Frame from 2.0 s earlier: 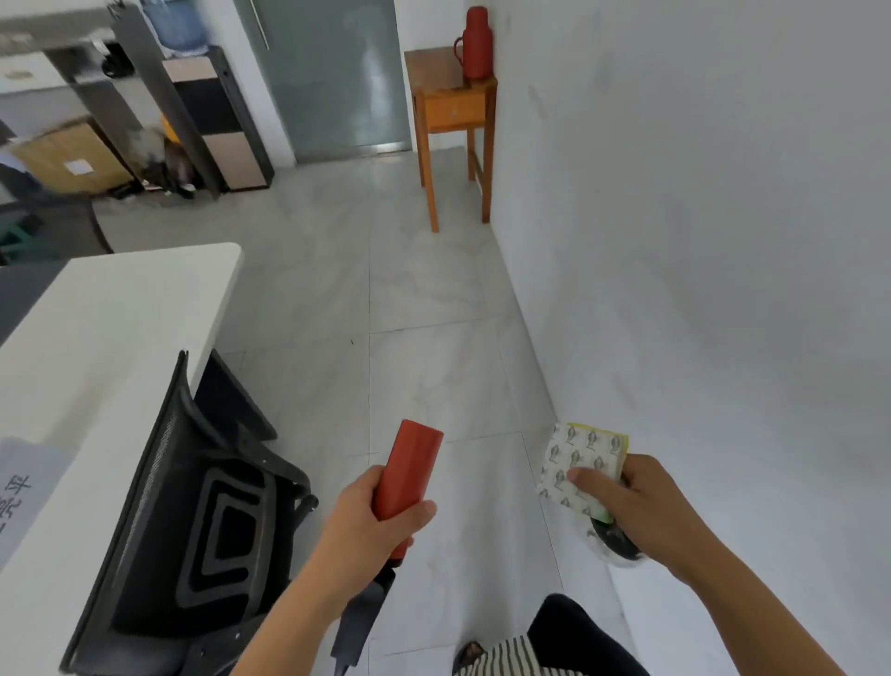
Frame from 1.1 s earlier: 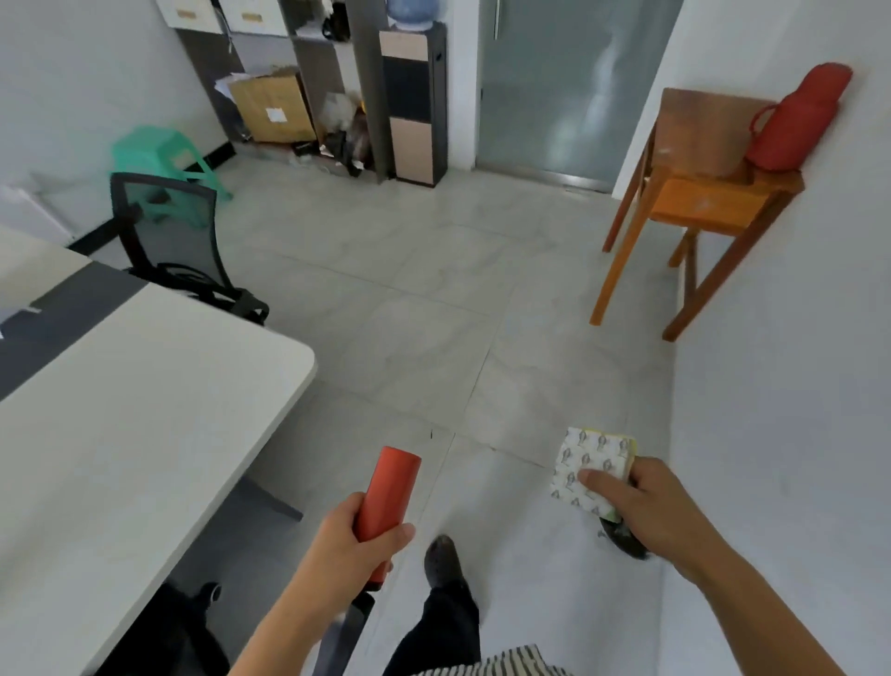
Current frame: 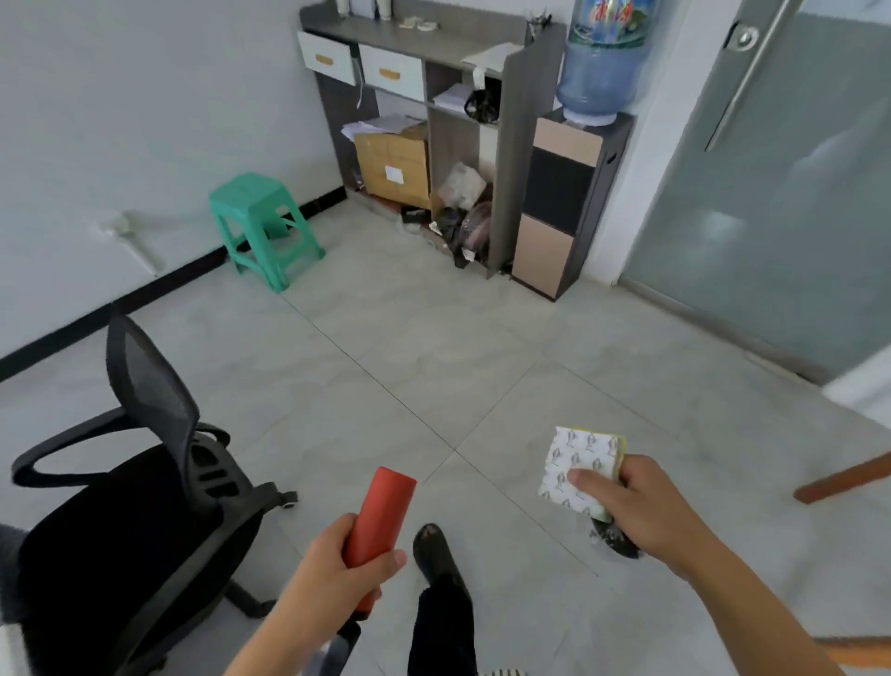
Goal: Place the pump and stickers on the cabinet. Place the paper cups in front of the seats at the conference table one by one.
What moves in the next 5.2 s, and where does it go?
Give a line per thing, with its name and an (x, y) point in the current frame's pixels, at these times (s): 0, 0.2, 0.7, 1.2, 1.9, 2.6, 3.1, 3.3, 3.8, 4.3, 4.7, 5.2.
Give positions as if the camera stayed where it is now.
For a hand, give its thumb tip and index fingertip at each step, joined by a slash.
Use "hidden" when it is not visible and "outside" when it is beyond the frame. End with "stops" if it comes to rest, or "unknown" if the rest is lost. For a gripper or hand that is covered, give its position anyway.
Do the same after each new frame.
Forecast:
red and black hand pump: (363, 569) (355, 390) (362, 203) (335, 122) (343, 50) (367, 10) (365, 0) (368, 10) outside outside outside outside
white patterned sticker pad: (582, 470) (521, 352) (483, 195) (410, 94) (406, 48) (420, 10) (410, 11) stops
black roll in clear plastic wrap: (617, 538) (545, 392) (493, 215) (424, 105) (408, 57) (419, 20) (415, 17) (421, 19) (437, 23) stops
left hand: (404, 558)/(383, 545) (385, 391)/(369, 388) (382, 211)/(371, 212) (350, 132)/(341, 135) (355, 60)/(349, 60) (376, 15)/(375, 16) (376, 3)/(376, 8) (379, 14)/(380, 16) outside outside outside outside
right hand: (572, 475)/(579, 497) (514, 355)/(514, 363) (477, 197)/(473, 202) (406, 97)/(404, 97) (404, 51)/(401, 52) (420, 11)/(416, 11) (411, 10)/(413, 14) (413, 12)/(419, 22) (441, 17)/(445, 21) (397, 6)/outside (394, 4)/(401, 1) (404, 28)/(414, 30)

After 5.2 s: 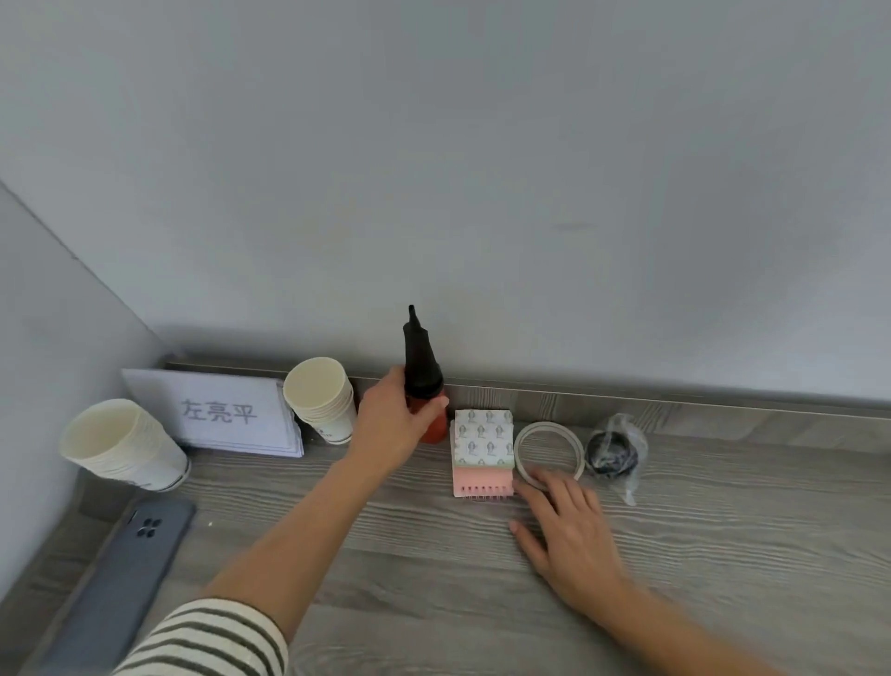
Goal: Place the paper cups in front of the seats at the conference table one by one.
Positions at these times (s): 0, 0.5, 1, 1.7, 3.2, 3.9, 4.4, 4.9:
stack of white paper cups: (323, 399) (323, 399) (330, 422) (401, 551) hidden hidden hidden hidden
left hand: (442, 395)/(418, 379) (330, 431)/(305, 401) (324, 450)/(322, 444) (419, 568)/(398, 500) unknown
right hand: (513, 522)/(520, 485) (501, 518)/(503, 485) (388, 507)/(395, 442) (411, 647)/(417, 568) unknown

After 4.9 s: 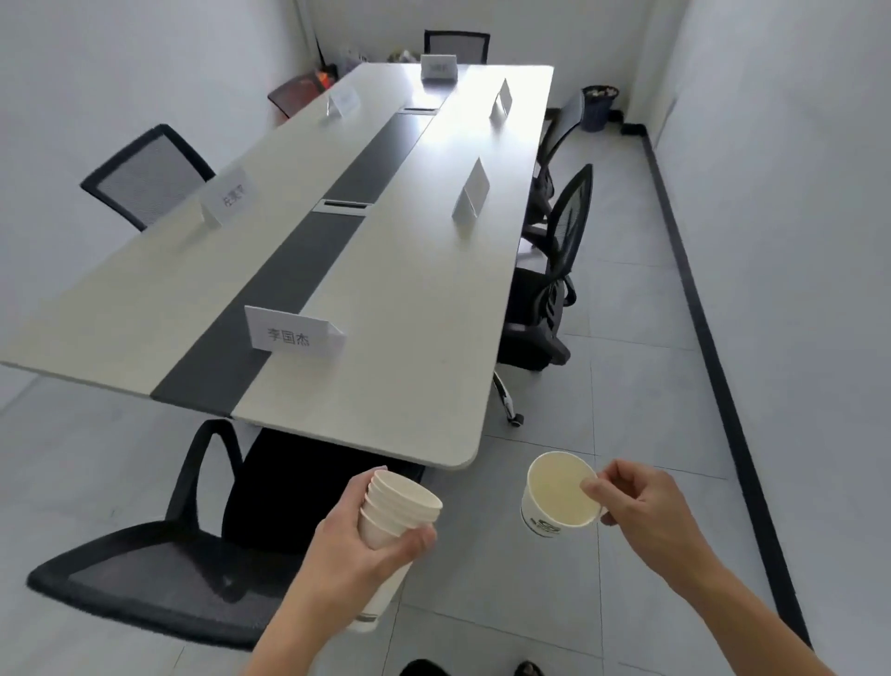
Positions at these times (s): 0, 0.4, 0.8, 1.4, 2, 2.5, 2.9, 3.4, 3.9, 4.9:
stack of white paper cups: (390, 538) (338, 384) (295, 335) (298, 346) (315, 326) (458, 294) (693, 280) (765, 208) (772, 144) (623, 94)
white paper cup: (558, 495) (463, 353) (369, 279) (315, 284) stops
white paper cup: hidden hidden hidden hidden hidden hidden hidden hidden (785, 165) (661, 96)
left hand: (429, 540)/(399, 478) (369, 371)/(346, 361) (320, 318)/(294, 316) (317, 324)/(288, 344) (340, 312)/(314, 311) (487, 291)/(469, 277) (716, 305)/(711, 261) (779, 229)/(784, 191) (782, 157)/(791, 131) (639, 93)/(615, 88)
right hand: (583, 482)/(595, 505) (477, 342)/(489, 350) (379, 265)/(388, 268) (326, 268)/(333, 277) (389, 268)/(395, 274) (533, 310)/(533, 315) (723, 287)/(717, 297) (780, 226)/(782, 230) (802, 146)/(800, 160) (669, 88)/(675, 84)

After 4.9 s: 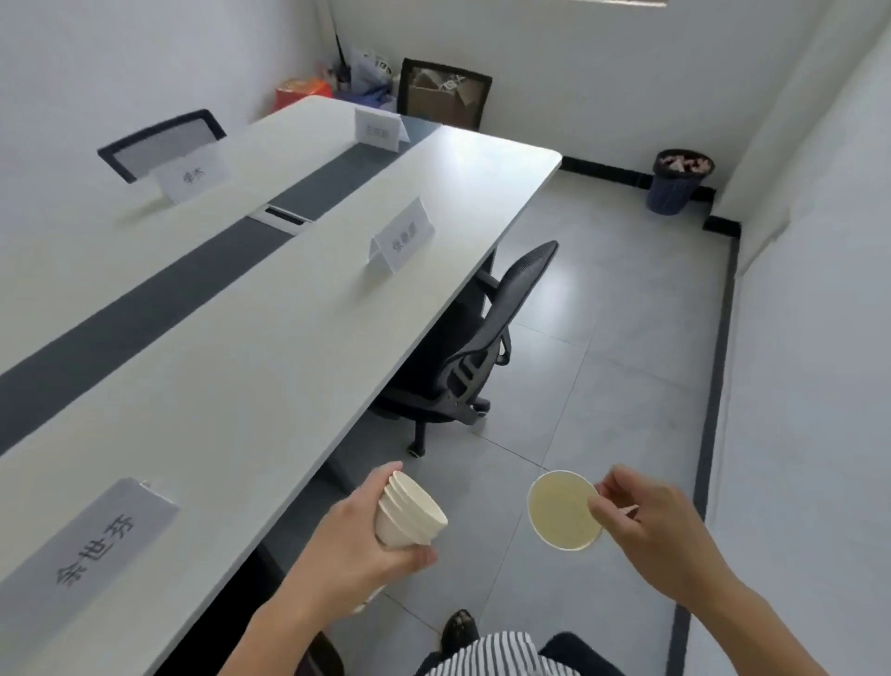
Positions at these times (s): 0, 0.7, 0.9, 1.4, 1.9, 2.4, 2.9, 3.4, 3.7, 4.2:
stack of white paper cups: (401, 527) (238, 432) (175, 472) (23, 529) (45, 513) (21, 478) (189, 367) (486, 329) (586, 284) (681, 176)
white paper cup: (564, 510) (322, 353) (237, 379) (39, 443) (24, 459) stops
left hand: (441, 555)/(412, 466) (281, 408)/(214, 407) (215, 440)/(150, 455) (61, 499)/outside (60, 481)/(43, 501) (48, 450)/(19, 466) (220, 367)/(186, 348) (509, 353)/(494, 310) (603, 308)/(596, 274) (697, 191)/(689, 166)
right hand: (590, 504)/(600, 521) (323, 325)/(330, 322) (235, 348)/(242, 343) (33, 416)/(48, 419) (2, 427)/(40, 430) (95, 397)/(111, 402) (266, 338)/(272, 340) (558, 345)/(558, 347) (647, 323)/(646, 326) (722, 217)/(719, 223)

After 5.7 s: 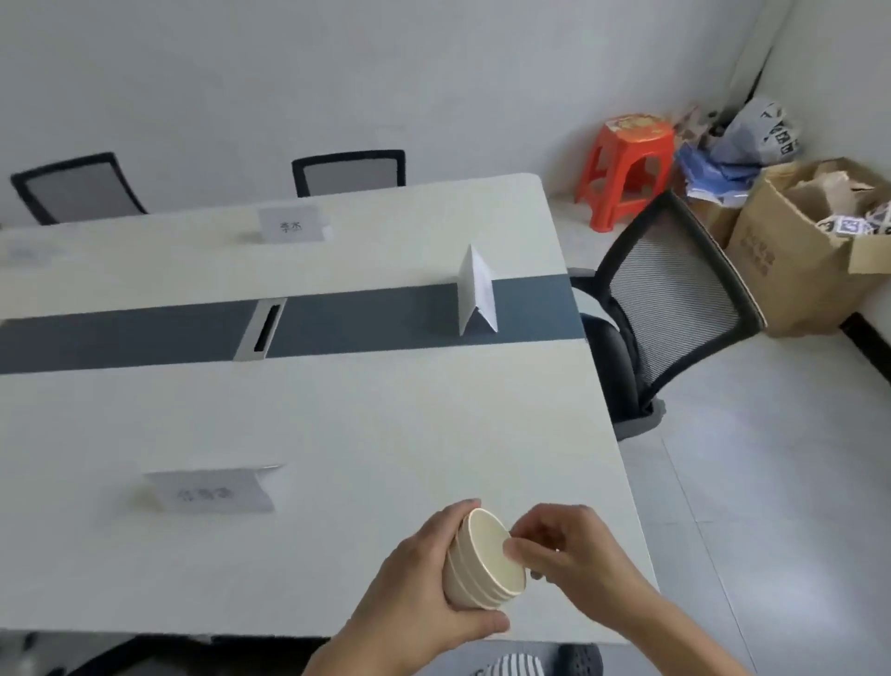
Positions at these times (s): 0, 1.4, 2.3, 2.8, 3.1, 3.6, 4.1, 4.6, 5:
stack of white paper cups: (476, 563) (216, 437) (223, 393) (349, 446) (512, 574) outside outside outside outside
white paper cup: (494, 555) (307, 386) (296, 377) stops
left hand: (512, 625)/(487, 502) (237, 443)/(219, 420) (247, 399)/(222, 374) (371, 470)/(357, 413) (544, 630)/(525, 526) outside outside outside outside
right hand: (509, 552)/(514, 560) (322, 369)/(322, 373) (308, 358)/(317, 364) (436, 475)/(438, 469) (626, 649)/(625, 633) outside outside outside outside

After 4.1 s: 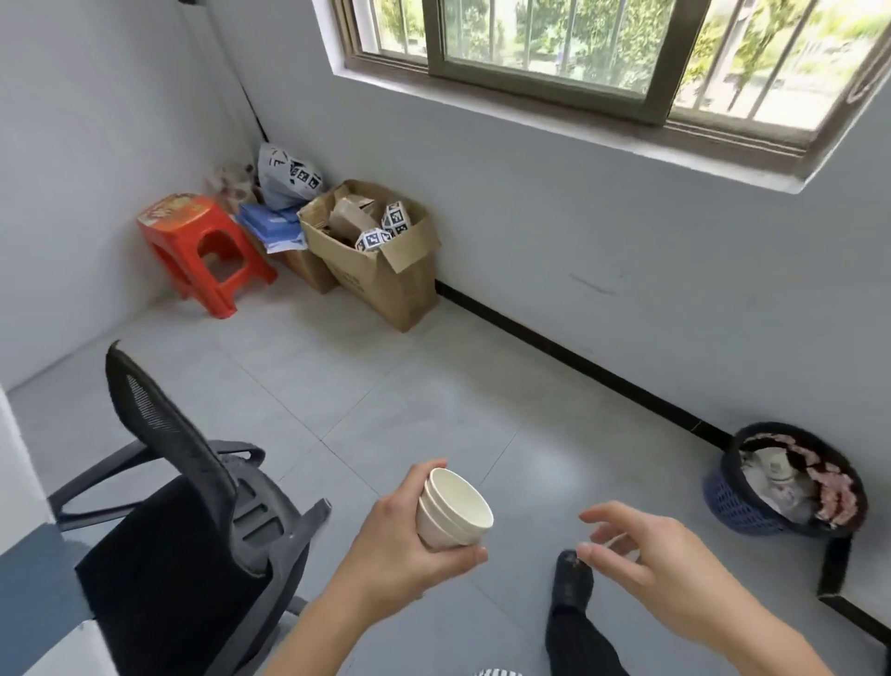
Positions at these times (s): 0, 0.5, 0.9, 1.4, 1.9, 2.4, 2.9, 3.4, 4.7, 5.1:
stack of white paper cups: (450, 513) (413, 324) (296, 255) (182, 223) (56, 259) outside outside outside outside outside
left hand: (487, 555)/(456, 472) (450, 329)/(405, 306) (325, 249)/(287, 247) (206, 213)/(169, 221) (79, 241)/(36, 266) outside outside outside outside outside
right hand: (576, 551)/(572, 529) (494, 290)/(490, 290) (359, 223)/(357, 227) (241, 192)/(238, 193) (56, 227)/(53, 234) outside outside outside outside outside

